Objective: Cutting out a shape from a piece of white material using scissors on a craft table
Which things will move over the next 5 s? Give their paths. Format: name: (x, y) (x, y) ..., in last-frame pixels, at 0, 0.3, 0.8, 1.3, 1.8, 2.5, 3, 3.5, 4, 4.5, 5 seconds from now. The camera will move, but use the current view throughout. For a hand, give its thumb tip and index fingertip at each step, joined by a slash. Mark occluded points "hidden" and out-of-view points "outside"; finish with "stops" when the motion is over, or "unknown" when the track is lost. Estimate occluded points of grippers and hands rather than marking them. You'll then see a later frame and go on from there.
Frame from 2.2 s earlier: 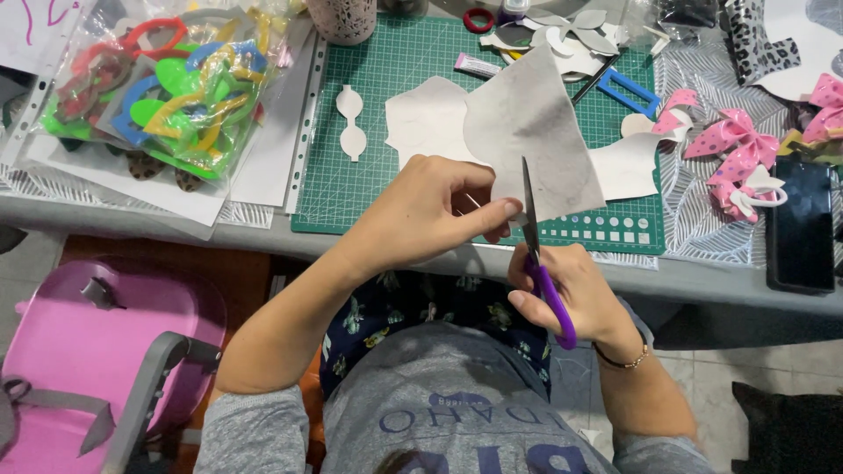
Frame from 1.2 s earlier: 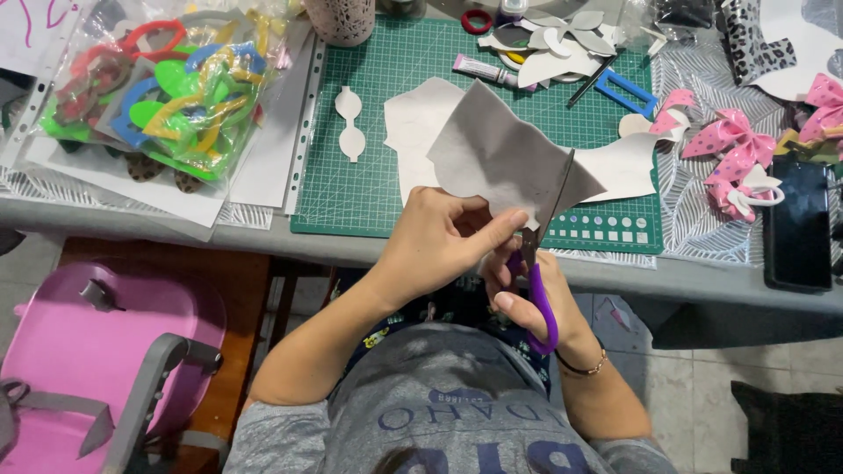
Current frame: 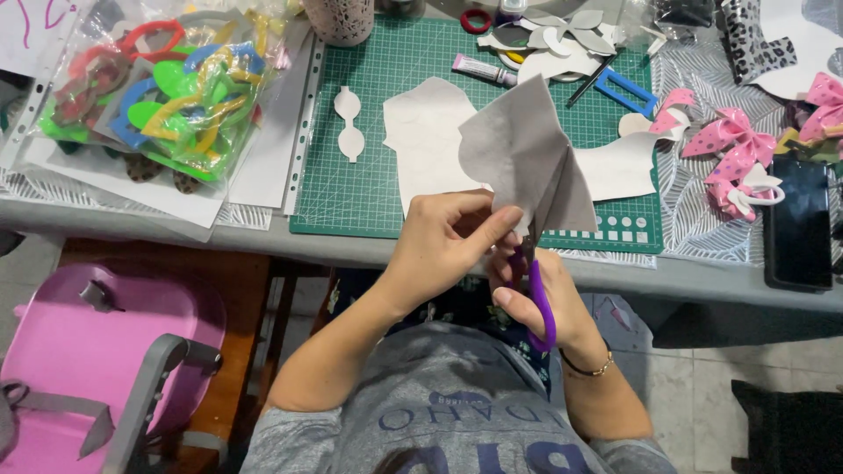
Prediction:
white material piece: (526, 155) (526, 158) (533, 164) (545, 174) (561, 183) (571, 185) (568, 194) (569, 166) (568, 199) (561, 212) (572, 213)
left hand: (524, 212)/(498, 245) (523, 210)/(490, 248) (517, 211)/(509, 236) (515, 216)/(514, 233) (517, 214)/(520, 223) (513, 205)/(517, 217) (513, 210)/(515, 224) (512, 184)/(513, 197) (511, 197)/(507, 210) (511, 197)/(507, 215) (512, 200)/(508, 220)
right hand: (490, 293)/(504, 291) (488, 294)/(500, 286) (498, 294)/(512, 289) (501, 296)/(516, 290) (490, 295)/(498, 277) (499, 298)/(512, 291) (502, 295)/(513, 284) (498, 312)/(501, 297) (492, 291)/(493, 287) (498, 293)/(510, 281) (506, 293)/(527, 291)

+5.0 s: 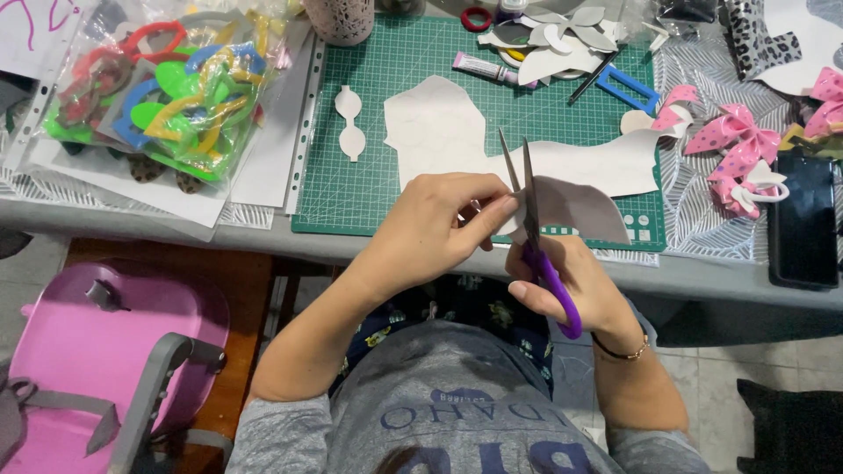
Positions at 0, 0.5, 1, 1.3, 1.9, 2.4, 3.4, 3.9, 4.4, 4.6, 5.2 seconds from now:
purple-handled scissors: (535, 245) (538, 249) (522, 255) (520, 244) (526, 247) (528, 252) (530, 257) (529, 256) (526, 260) (522, 249) (523, 244)
white material piece: (572, 209) (574, 206) (548, 165) (544, 170) (548, 187) (543, 192) (547, 196) (543, 197) (543, 197) (549, 187) (550, 178)
left hand: (511, 197)/(508, 217) (509, 199)/(505, 222) (499, 181)/(502, 181) (501, 187)/(501, 182) (510, 203)/(506, 199) (509, 207)/(506, 206) (508, 194)/(510, 192) (508, 194)/(508, 193) (513, 193)/(503, 197) (514, 193)/(500, 207) (516, 197)/(498, 216)
right hand: (507, 291)/(528, 288) (510, 288)/(538, 289) (496, 296)/(518, 291) (484, 288)/(498, 280) (481, 286)/(499, 275) (485, 290)/(502, 278) (492, 283)/(504, 276) (488, 285)/(503, 281) (481, 286)/(494, 278) (482, 288)/(488, 276) (478, 279)/(487, 276)

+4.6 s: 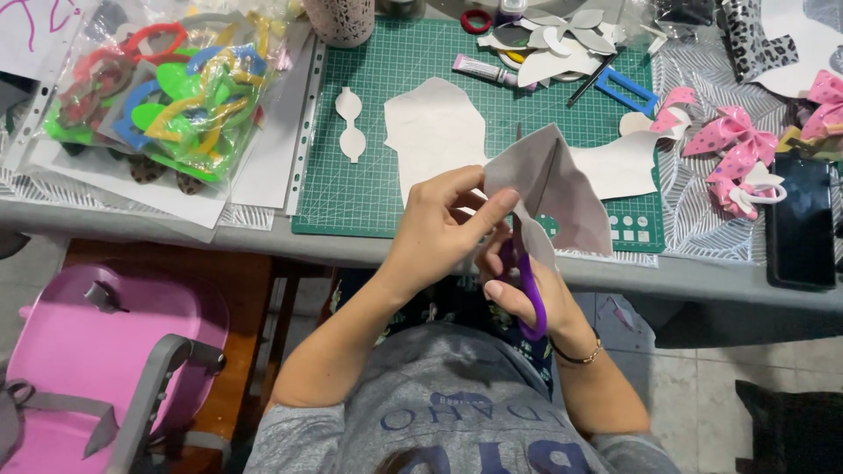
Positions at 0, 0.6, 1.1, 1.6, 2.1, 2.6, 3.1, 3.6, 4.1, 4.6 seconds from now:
purple-handled scissors: (523, 250) (524, 245) (525, 250) (534, 240) (537, 242) (537, 242) (537, 242) (539, 242) (541, 241) (544, 247)
white material piece: (551, 188) (552, 179) (552, 188) (553, 191) (555, 191) (559, 201) (560, 203) (555, 207) (555, 216) (555, 222)
left hand: (516, 194)/(502, 208) (518, 198)/(500, 217) (515, 192)/(492, 216) (518, 196)/(496, 214) (515, 199)/(495, 219) (521, 196)/(515, 212) (520, 194)/(519, 203) (518, 198)/(515, 210) (523, 200)/(522, 207) (521, 205)/(521, 214)
right hand: (483, 289)/(489, 277) (479, 280)/(488, 277) (482, 278)/(491, 268) (487, 285)/(498, 278) (499, 285)/(517, 290) (495, 286)/(509, 289) (503, 290)/(514, 296) (504, 287)/(520, 280) (504, 289)/(516, 277) (511, 287)/(528, 282)

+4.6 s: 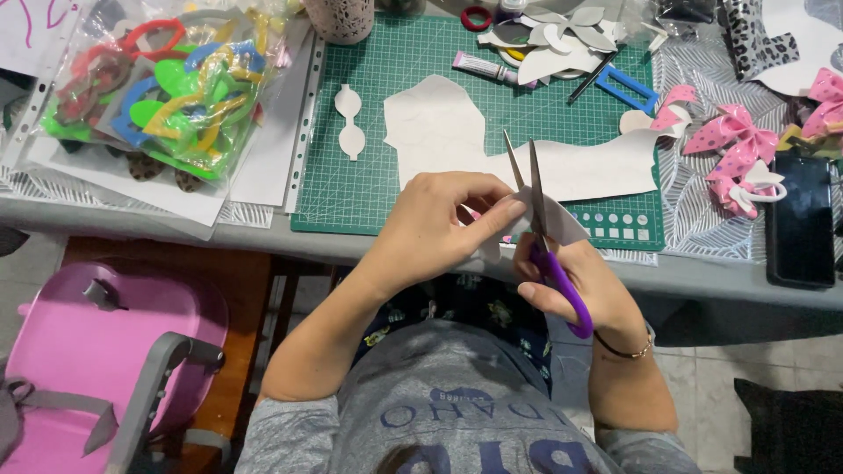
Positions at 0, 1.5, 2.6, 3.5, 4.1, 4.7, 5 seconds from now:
purple-handled scissors: (543, 245) (537, 236) (565, 204) (624, 238) (556, 216) (596, 204) (581, 221)
white material piece: (553, 220) (562, 209) (492, 199) (492, 198) (508, 155) (476, 175) (496, 149)
white two-lobed bow cutout: hidden (514, 229) (408, 139) (358, 116) stops
left hand: (519, 203)/(520, 212) (520, 191)/(527, 195) (397, 105)/(402, 107) (484, 201)/(509, 167) (496, 153)/(489, 164) (510, 229)/(490, 236) (497, 201)/(485, 212)
right hand: (510, 286)/(527, 280) (509, 282)/(524, 282) (528, 220)/(533, 237) (575, 256)/(590, 264) (516, 231)/(518, 218) (542, 210)/(540, 213) (552, 233)/(536, 248)

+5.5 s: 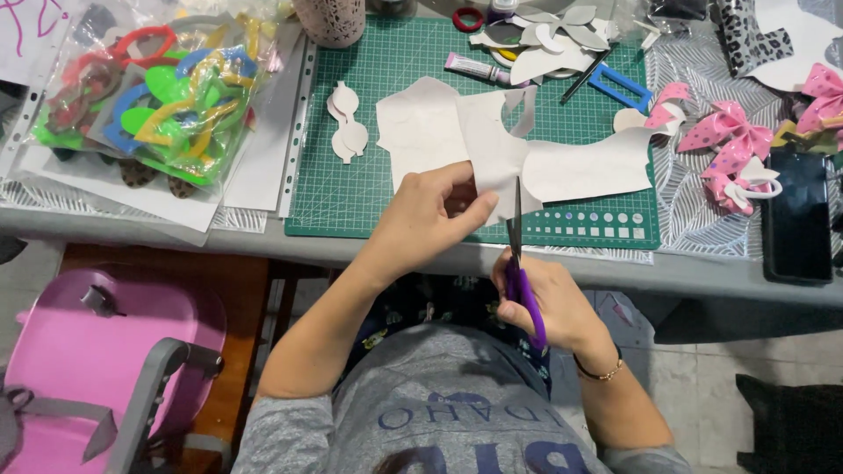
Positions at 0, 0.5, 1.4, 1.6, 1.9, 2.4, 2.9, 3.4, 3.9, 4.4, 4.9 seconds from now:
purple-handled scissors: (516, 263) (517, 259) (526, 263) (525, 263) (528, 261) (528, 253) (531, 253) (532, 251) stops
white material piece: (495, 151) (500, 156) (505, 158) (506, 158) (504, 156) (488, 166) (491, 169) (498, 158) (498, 159) (505, 159) (510, 158)
left hand: (497, 197)/(480, 208) (499, 196)/(477, 212) (505, 201)/(483, 219) (505, 203)/(485, 220) (512, 197)/(497, 218) (517, 208)/(511, 227) (517, 205)/(512, 226) (515, 194)/(489, 159) (512, 200)/(490, 172) (510, 198)/(476, 129) (507, 199)/(474, 114)
right hand: (490, 308)/(498, 286) (490, 313)/(494, 285) (491, 308)/(506, 295) (491, 306)/(507, 295) (496, 307)/(505, 292) (504, 307)/(495, 286) (509, 302)/(501, 289) (504, 296)/(503, 292) (509, 293)/(500, 279) (508, 303)/(504, 286) (513, 296)/(510, 288)

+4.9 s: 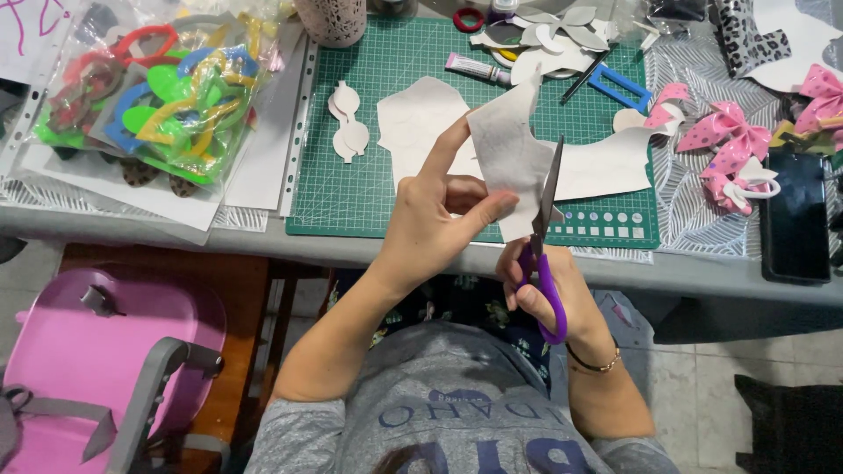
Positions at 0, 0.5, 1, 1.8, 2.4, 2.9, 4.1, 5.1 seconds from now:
white material piece: (512, 158) (523, 164) (523, 169) (530, 172) (534, 181) (529, 194) (530, 204) (529, 193)
left hand: (509, 198)/(477, 113) (514, 207)/(497, 116) (510, 206)/(501, 117) (514, 200)/(508, 210) (518, 207)/(510, 222) (515, 210)/(508, 221) (512, 218)/(512, 224) (514, 213)/(515, 227)
right hand: (515, 295)/(512, 288) (522, 301)/(514, 281) (519, 300)/(525, 296) (515, 306)/(513, 290) (513, 311)/(513, 286) (516, 304)/(528, 292) (526, 308)/(552, 298) (498, 301)/(510, 300)

